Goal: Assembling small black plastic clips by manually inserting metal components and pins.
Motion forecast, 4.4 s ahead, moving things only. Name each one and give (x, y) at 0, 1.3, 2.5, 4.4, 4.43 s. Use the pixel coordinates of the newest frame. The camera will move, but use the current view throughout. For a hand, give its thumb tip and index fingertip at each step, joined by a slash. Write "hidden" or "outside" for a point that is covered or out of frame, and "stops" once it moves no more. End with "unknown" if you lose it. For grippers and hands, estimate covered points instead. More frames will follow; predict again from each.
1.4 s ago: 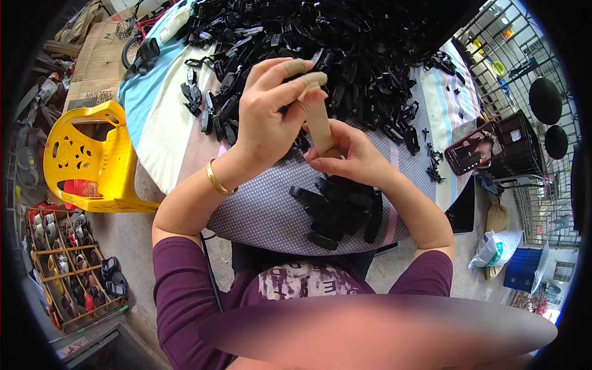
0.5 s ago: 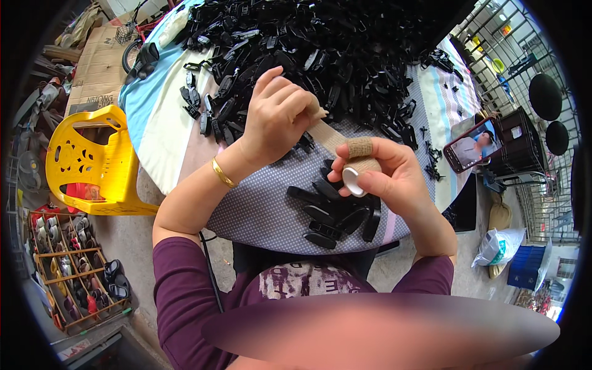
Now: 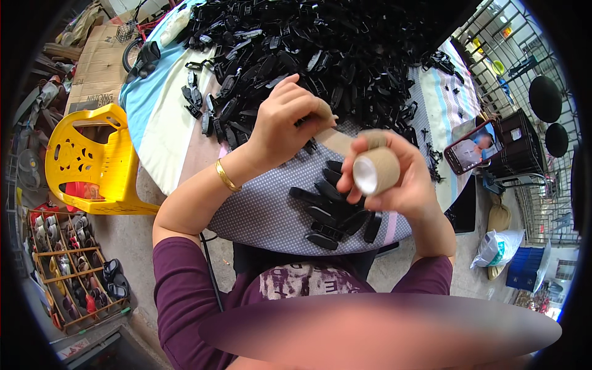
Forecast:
beige bandage tape roll: (376, 171) (339, 164) (343, 148) stops
left hand: (329, 122)/(330, 106) (340, 159)/(328, 155) (319, 121)/(311, 113) (318, 117)/(304, 119) (319, 115)/(306, 114)
right hand: (361, 205)/(350, 142) (342, 126)/(323, 113) (337, 141)/(326, 113) (333, 155)/(335, 132) (334, 156)/(335, 130)

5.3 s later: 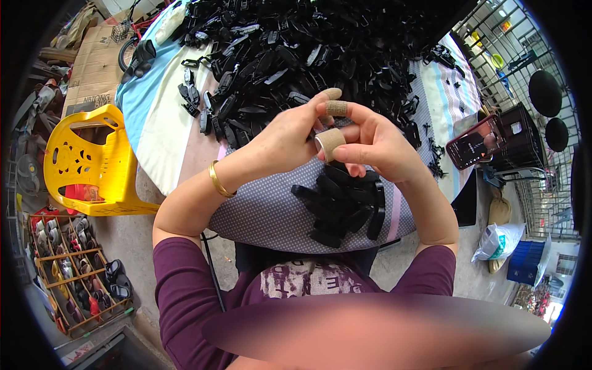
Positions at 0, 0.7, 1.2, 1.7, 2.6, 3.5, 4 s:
beige bandage tape roll: (330, 144) (340, 145) (335, 156) (342, 153) hidden (330, 94) (342, 85)
left hand: (327, 141)/(337, 90) (314, 97)/(328, 64) (307, 86)/(337, 80) (306, 90)/(327, 85) (281, 60)/(262, 80) (332, 117)/(330, 132) (323, 108)/(306, 52)
right hand: (336, 146)/(322, 109) (331, 142)/(324, 126) (326, 156)/(320, 151) (336, 154)/(329, 151) (328, 243)/(324, 239) (317, 143)/(313, 77) (341, 104)/(335, 58)

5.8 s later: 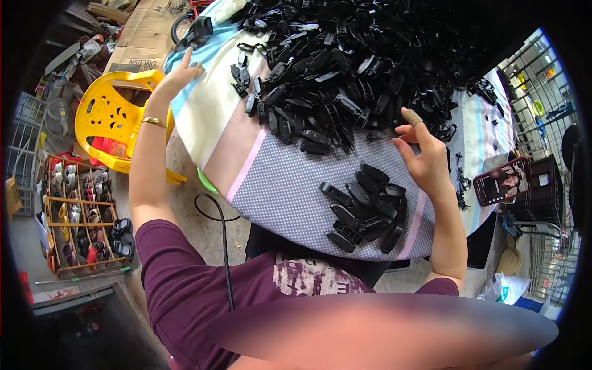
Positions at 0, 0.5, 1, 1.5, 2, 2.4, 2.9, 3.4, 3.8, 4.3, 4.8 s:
black plastic clip: hidden hidden hidden hidden hidden hidden hidden (368, 105) (381, 122) (382, 125) (380, 128)
black plastic clip lever piece: hidden hidden hidden hidden hidden hidden hidden (406, 122) (396, 134) (396, 138) hidden
left hand: (199, 70)/(193, 52) (202, 64)/(194, 55) (333, 81)/(341, 63) (391, 133)/(399, 125) (377, 143)/(386, 114) (379, 125)/(366, 113) (355, 119)/(361, 107) (359, 111)/(372, 86) (377, 130)/(383, 113) (377, 131)/(385, 115) (376, 134)/(383, 118)
right hand: (395, 142)/(403, 110) (388, 145)/(395, 114) (410, 125)/(414, 109) (376, 143)/(375, 113) (377, 153)/(391, 120) (403, 130)/(404, 122) (396, 126)/(397, 111) (411, 118)/(406, 102) (399, 127)/(398, 113) (396, 129)/(396, 119) (387, 133)/(387, 126)

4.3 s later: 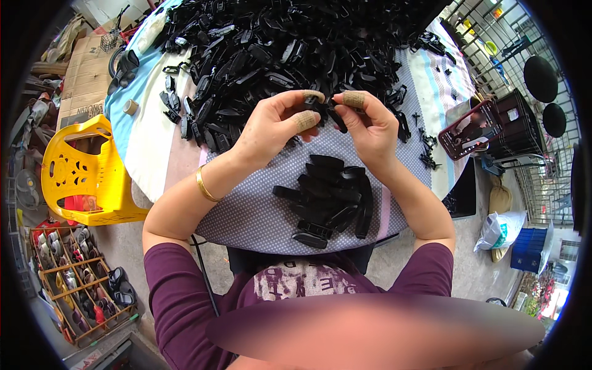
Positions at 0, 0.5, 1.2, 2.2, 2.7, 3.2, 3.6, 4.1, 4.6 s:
black plastic clip: (319, 109) (318, 112) (324, 124) hidden hidden hidden hidden hidden hidden
black plastic clip: hidden hidden hidden hidden (323, 105) (321, 112) (325, 127) (324, 119) hidden
left hand: (314, 117)/(321, 97) (315, 120)/(320, 101) (317, 132)/(324, 111) (297, 118)/(307, 109) (311, 110)/(317, 91) (316, 116)/(320, 92) (315, 127)/(326, 112) (326, 136)/(329, 95) (333, 199)/(343, 174)
right hand: (336, 109)/(333, 98) (327, 115)/(325, 109) (318, 139)/(325, 122) (340, 105)/(340, 95) (325, 119)/(328, 95) (323, 124)/(327, 103) (315, 139)/(321, 129) (313, 131)/(309, 110) (354, 91)/(357, 82)

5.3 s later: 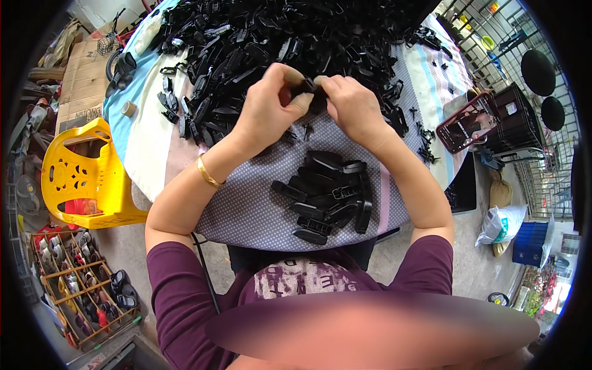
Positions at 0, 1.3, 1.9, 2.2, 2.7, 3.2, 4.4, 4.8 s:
black plastic clip: (306, 87) (317, 99) (321, 114) (319, 115) hidden hidden hidden hidden
left hand: (304, 100)/(299, 84) (308, 109)/(309, 85) (308, 111)/(318, 95) (313, 119)/(322, 103) (331, 127)/(320, 109) (306, 99)/(311, 91) (322, 102)/(329, 81) (321, 101)/(325, 80)
right hand: (328, 101)/(321, 83) (327, 115)/(328, 93) (310, 134)/(313, 119) (319, 136)/(318, 119) (336, 96)/(335, 79) (340, 93)/(340, 66) (340, 100)/(331, 91) (340, 100)/(330, 93)

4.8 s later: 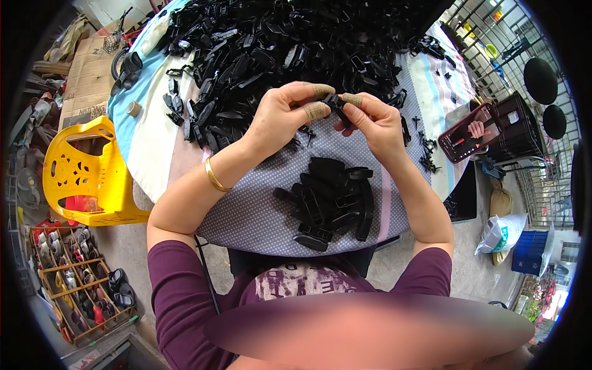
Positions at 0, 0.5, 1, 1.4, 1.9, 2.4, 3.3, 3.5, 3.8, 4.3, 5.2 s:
black plastic clip: (335, 105) (332, 105) (334, 118) (330, 120) hidden hidden hidden hidden hidden hidden hidden
black plastic clip: hidden hidden hidden hidden hidden (319, 96) (332, 102) (332, 103) (333, 106) (334, 123) hidden
left hand: (325, 109)/(330, 88) (329, 111)/(332, 92) (324, 114)/(335, 100) (338, 135)/(342, 95) (340, 187)/(352, 159) (307, 96)/(317, 82) (322, 107)/(325, 85) (320, 108)/(322, 83) (324, 108)/(326, 84) (325, 122)/(336, 107) (294, 130)/(307, 118)
right hand: (344, 108)/(334, 101) (333, 114)/(340, 100) (322, 134)/(328, 113) (352, 107)/(353, 91) (365, 105)/(370, 100) (345, 112)/(344, 78) (337, 118)/(341, 103) (336, 120)/(342, 105) (332, 122)/(341, 107) (322, 135)/(328, 118) (362, 92)/(356, 75)

